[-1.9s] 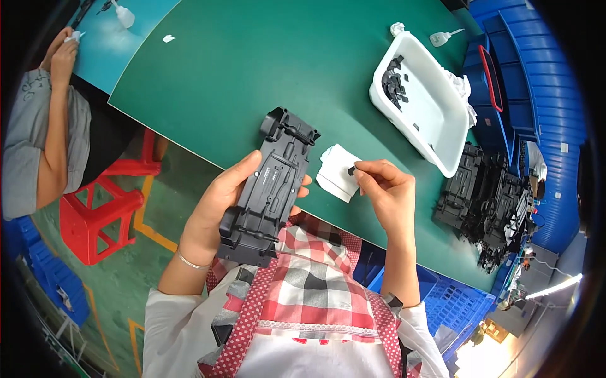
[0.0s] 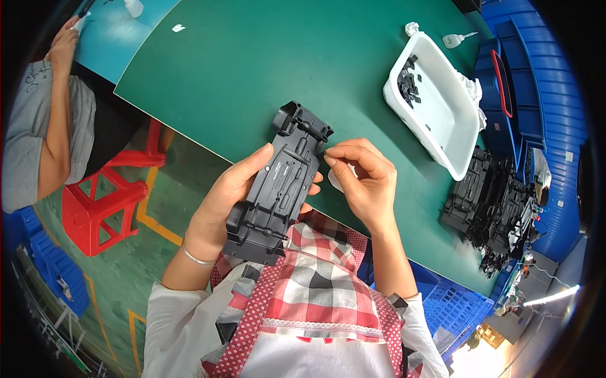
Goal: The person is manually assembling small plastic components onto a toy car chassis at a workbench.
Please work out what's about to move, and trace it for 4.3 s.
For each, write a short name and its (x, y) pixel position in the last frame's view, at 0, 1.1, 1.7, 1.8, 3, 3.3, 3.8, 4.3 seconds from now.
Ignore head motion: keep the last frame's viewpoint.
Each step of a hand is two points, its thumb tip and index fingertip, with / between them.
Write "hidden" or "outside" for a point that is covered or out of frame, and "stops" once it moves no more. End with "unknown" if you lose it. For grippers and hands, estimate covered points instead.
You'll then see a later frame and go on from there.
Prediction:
black toy car chassis: hidden (279, 184) (285, 186) (284, 186) (293, 165) (412, 156) (538, 233) hidden
right hand: (331, 159)/(328, 153) (333, 162)/(328, 155) (333, 162)/(337, 153) (332, 162)/(336, 154) (315, 226)/(343, 160) (365, 234)/(451, 171) (529, 240)/(531, 246) (520, 266)/(521, 265)

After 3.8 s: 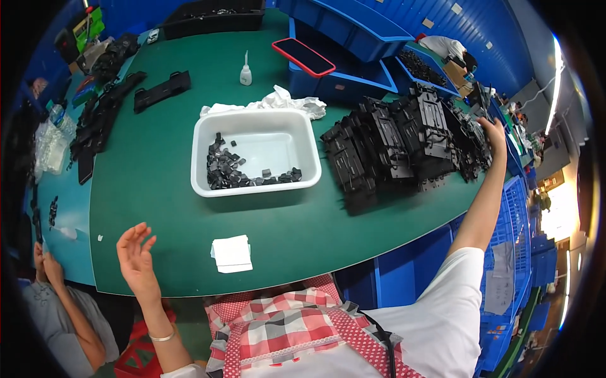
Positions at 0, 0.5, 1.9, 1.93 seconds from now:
black toy car chassis: (162, 92) (162, 92) (136, 209) (137, 210)
left hand: (146, 247)/(135, 224) (154, 137)/(143, 124) (133, 197)/(126, 189) (135, 192)/(125, 183)
right hand: (480, 120)/(490, 120) (500, 145)/(501, 142) (267, 153)/(267, 153) (267, 151)/(267, 150)

